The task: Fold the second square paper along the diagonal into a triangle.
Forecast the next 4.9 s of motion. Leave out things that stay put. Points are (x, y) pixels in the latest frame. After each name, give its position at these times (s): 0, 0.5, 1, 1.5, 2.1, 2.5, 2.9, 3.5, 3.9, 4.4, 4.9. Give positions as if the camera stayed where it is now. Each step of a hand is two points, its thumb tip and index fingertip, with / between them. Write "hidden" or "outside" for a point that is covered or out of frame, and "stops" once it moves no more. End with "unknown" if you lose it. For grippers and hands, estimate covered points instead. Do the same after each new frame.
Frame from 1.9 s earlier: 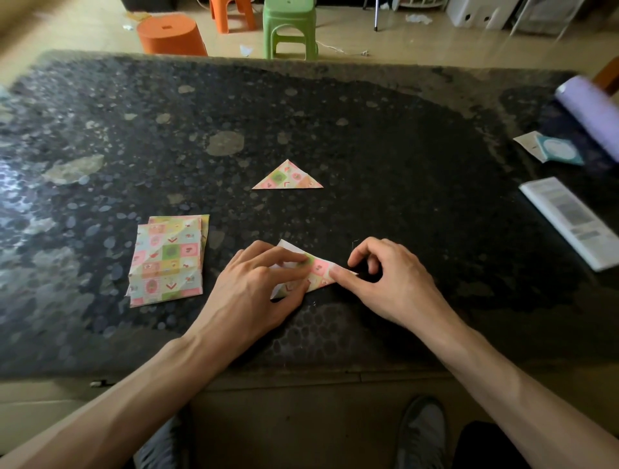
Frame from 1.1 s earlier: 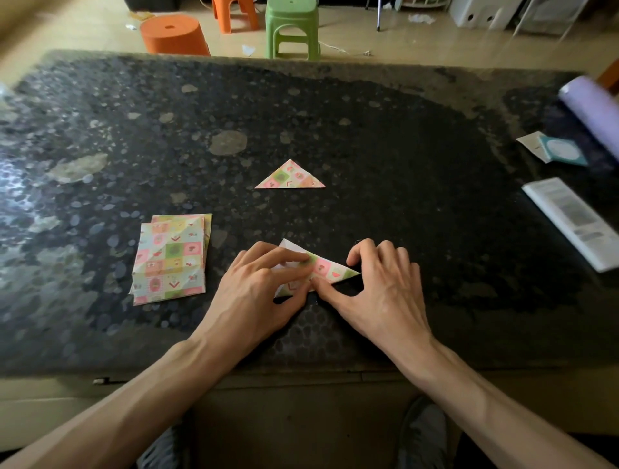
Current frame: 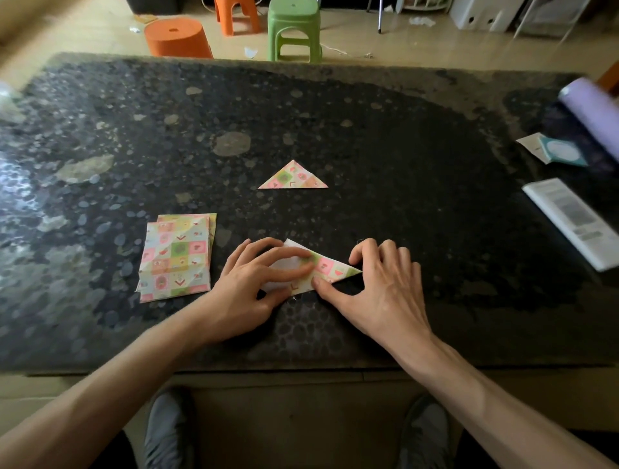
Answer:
left hand: (290, 287)/(319, 265) (285, 290)/(310, 257) (288, 290)/(307, 262) (292, 286)/(306, 267) (292, 287)/(302, 250) (288, 288)/(297, 238) (290, 286)/(296, 237) (301, 284)/(305, 244) (298, 284)/(313, 257) stops
right hand: (317, 283)/(356, 266) (314, 285)/(355, 265) (316, 285)/(356, 265) (304, 288)/(345, 257) (294, 291)/(341, 256) (305, 288)/(343, 251) (311, 285)/(343, 250) (326, 277)/(347, 252) (337, 275)/(352, 252) (352, 273)/(354, 253) (351, 263)/(353, 252)

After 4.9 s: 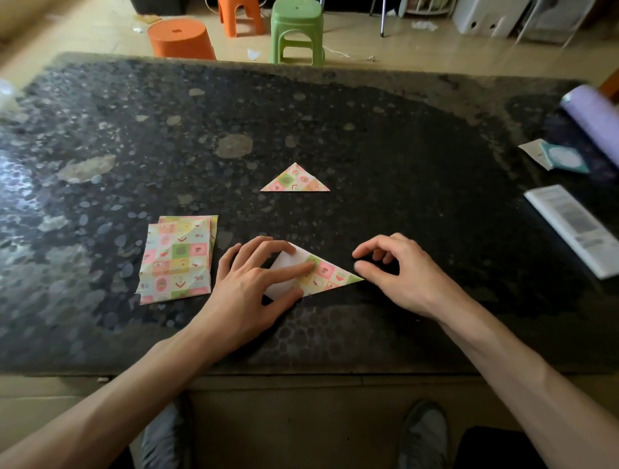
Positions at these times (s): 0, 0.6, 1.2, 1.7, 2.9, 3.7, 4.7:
left hand: (300, 287)/(314, 261) (290, 292)/(299, 247) (291, 268)/(297, 245) (289, 271)/(299, 240) (307, 312)/(320, 275) (315, 302)/(321, 292) (315, 296)/(306, 293)
right hand: (352, 267)/(354, 256) (348, 278)/(354, 256) (327, 278)/(337, 246) (324, 278)/(330, 245) (337, 288)/(330, 279) (334, 307)/(332, 298) (329, 299)/(335, 290)

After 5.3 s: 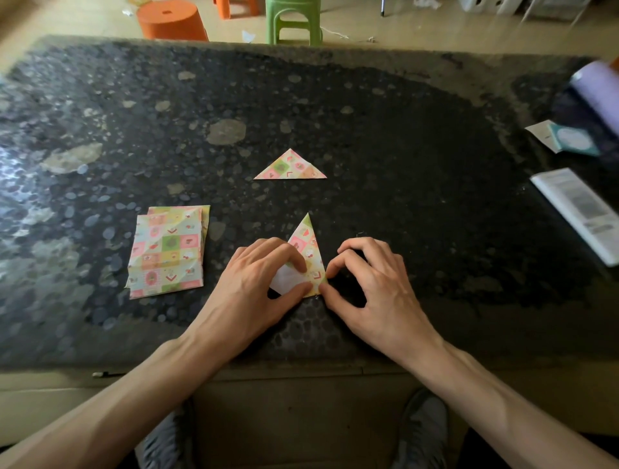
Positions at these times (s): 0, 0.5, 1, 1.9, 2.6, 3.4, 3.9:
left hand: (309, 289)/(302, 271) (310, 289)/(304, 266) (313, 289)/(312, 276) (310, 292)/(312, 285) (322, 294)/(315, 284) (302, 293)/(313, 280) (298, 297)/(316, 280)
right hand: (323, 289)/(331, 279) (321, 291)/(332, 278) (320, 289)/(329, 277) (319, 290)/(324, 276) (319, 287)/(324, 276) (312, 293)/(324, 278) (299, 296)/(323, 276)

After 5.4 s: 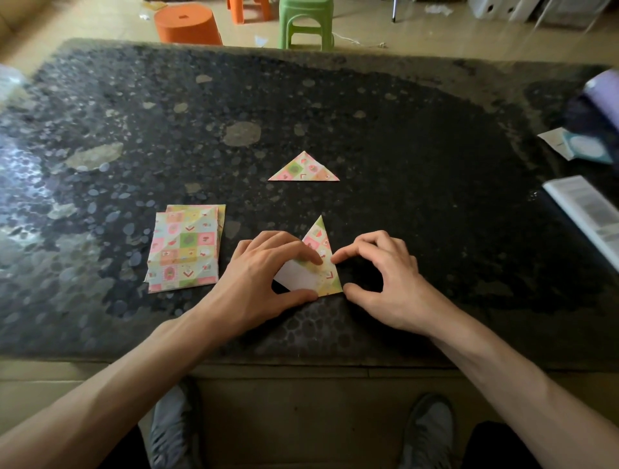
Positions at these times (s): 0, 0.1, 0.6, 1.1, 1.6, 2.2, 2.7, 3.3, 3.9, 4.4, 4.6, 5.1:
left hand: (318, 295)/(318, 262) (319, 291)/(315, 255) (301, 272)/(302, 228) (300, 256)/(300, 240) (308, 285)/(306, 247) (304, 287)/(319, 247) (303, 333)/(320, 258) (305, 289)/(316, 280) (312, 273)/(289, 278) (311, 278)/(286, 280) stops
right hand: (341, 284)/(331, 261) (340, 279)/(331, 261) (323, 288)/(331, 260) (321, 285)/(328, 254) (346, 271)/(352, 236) (342, 284)/(328, 263) (331, 313)/(330, 292) (336, 296)/(336, 292) (340, 284)/(349, 288) stops

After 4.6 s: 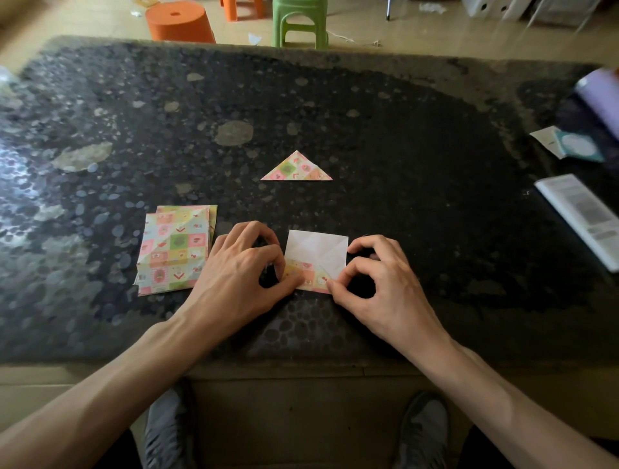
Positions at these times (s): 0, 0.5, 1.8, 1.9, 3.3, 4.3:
left hand: (303, 281)/(278, 280) (304, 281)/(280, 281) (289, 280)/(295, 265) (285, 279)/(295, 266) (296, 282)/(292, 267) (300, 281)/(294, 268)
right hand: (329, 287)/(341, 290) (330, 288)/(343, 291) (282, 284)/(325, 275) (282, 283)/(324, 275) (301, 287)/(322, 268) (342, 290)/(329, 257)

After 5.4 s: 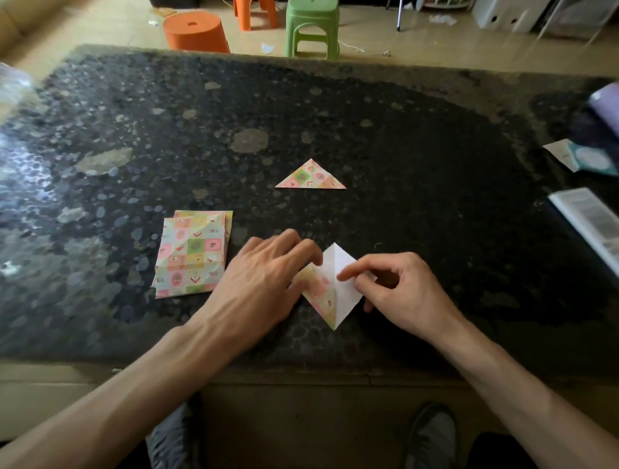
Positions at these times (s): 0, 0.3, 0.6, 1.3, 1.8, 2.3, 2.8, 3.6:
patterned origami paper with white back: (334, 284) (335, 258) (335, 263) (347, 284) stops
left hand: (314, 284)/(319, 261) (330, 301)/(324, 275) (316, 277)/(319, 274) (327, 291)/(319, 283) (323, 293)/(313, 287) (326, 292)/(327, 279) (323, 291)/(335, 275) (329, 292)/(338, 270)
right hand: (354, 272)/(340, 270) (352, 275)/(337, 263) (352, 290)/(343, 269) (343, 279)/(354, 286) (347, 276)/(354, 271) (348, 279)/(357, 277) (347, 269)/(359, 278) (351, 277)/(358, 269)

